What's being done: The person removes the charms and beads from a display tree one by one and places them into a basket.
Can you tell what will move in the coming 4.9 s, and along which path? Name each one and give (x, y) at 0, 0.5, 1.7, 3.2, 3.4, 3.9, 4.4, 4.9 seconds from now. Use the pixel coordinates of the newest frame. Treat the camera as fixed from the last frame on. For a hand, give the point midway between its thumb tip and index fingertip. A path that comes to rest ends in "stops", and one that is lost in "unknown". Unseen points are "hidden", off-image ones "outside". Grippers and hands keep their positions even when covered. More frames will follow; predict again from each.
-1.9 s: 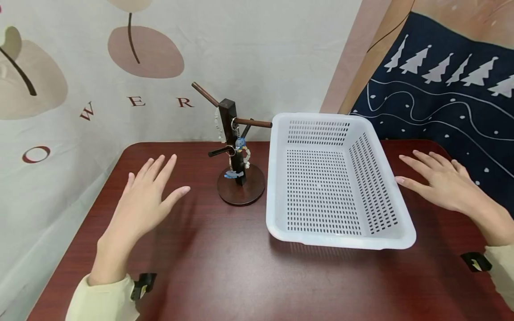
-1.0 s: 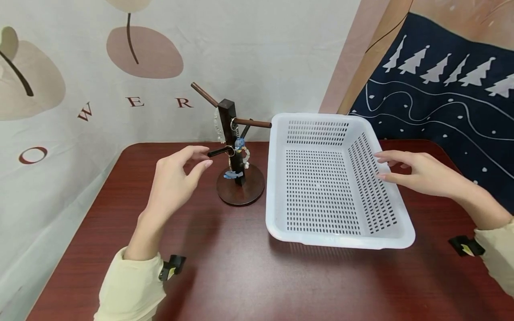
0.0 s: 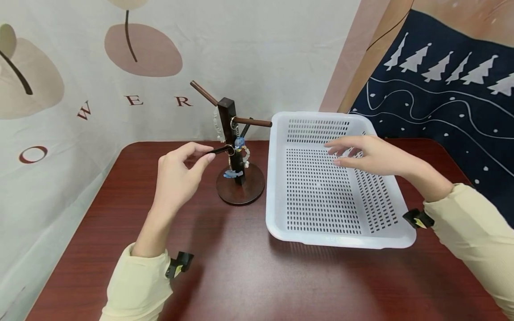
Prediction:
blue figure keychain charm: (239, 142) (239, 142) (239, 142) (248, 140) (254, 139) (265, 140) (275, 141) (281, 140)
right hand: (324, 156) (296, 153) (242, 146) (242, 142) (248, 142) (260, 145) (269, 143) (275, 142)

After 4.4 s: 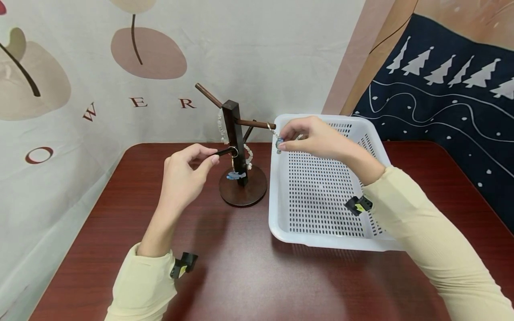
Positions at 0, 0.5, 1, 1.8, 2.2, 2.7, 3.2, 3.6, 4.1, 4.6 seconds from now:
blue figure keychain charm: (279, 143) (284, 142) (289, 140) (303, 144) (305, 153) (307, 163) (306, 170) (299, 179) stops
right hand: (273, 145) (278, 144) (284, 141) (299, 145) (302, 153) (302, 162) (301, 169) (301, 168) (299, 165) (292, 152)

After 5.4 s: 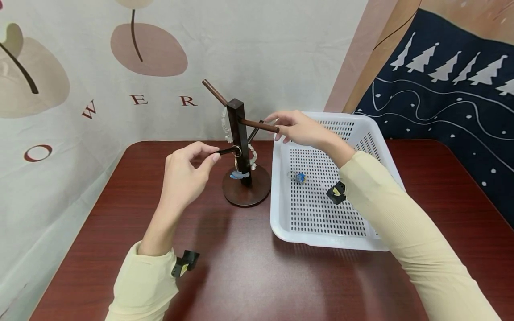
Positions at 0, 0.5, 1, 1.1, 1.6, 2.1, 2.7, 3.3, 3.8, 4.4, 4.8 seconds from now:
left hand: (211, 153) (211, 153) (208, 152) (207, 151) (202, 144) (202, 136) (198, 130) (225, 152) stops
right hand: (264, 125) (263, 126) (271, 136) (272, 138) (273, 148) (273, 151) (273, 151) (273, 151) (273, 151) (275, 161) (265, 172)

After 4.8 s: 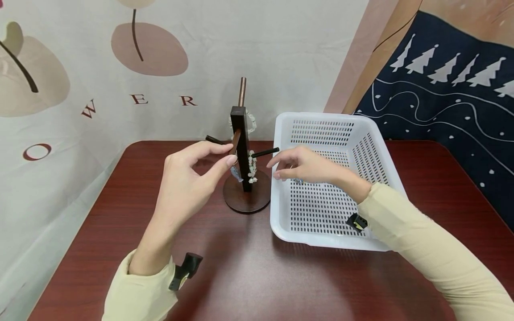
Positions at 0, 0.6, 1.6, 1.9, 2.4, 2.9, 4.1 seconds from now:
white bead bracelet: (252, 167) (252, 167) (251, 167) (252, 168) (256, 169) (264, 165) (285, 151)
right hand: (265, 173) (250, 173) (243, 176) (245, 175) (251, 172) (260, 167) (285, 149)

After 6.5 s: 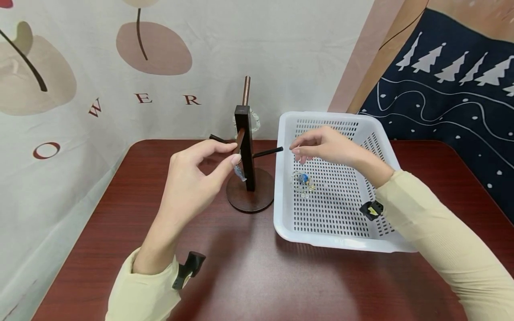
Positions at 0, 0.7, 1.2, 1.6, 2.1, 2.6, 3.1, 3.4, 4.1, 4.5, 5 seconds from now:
right hand: (286, 151) (275, 150) (275, 150) (275, 151) (282, 153) (288, 149) (286, 115) (279, 97) (274, 93) (278, 99) (279, 107)

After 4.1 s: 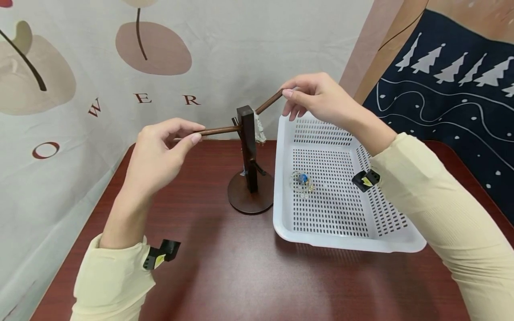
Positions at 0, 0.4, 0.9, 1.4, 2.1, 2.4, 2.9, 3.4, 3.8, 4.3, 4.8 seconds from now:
left hand: (195, 132) (191, 124) (189, 111) (197, 129) (233, 172) stops
right hand: (274, 94) (278, 100) (279, 108) (279, 108) (279, 109) (279, 109) (279, 110) (268, 130) (256, 140) (248, 146) (249, 146)

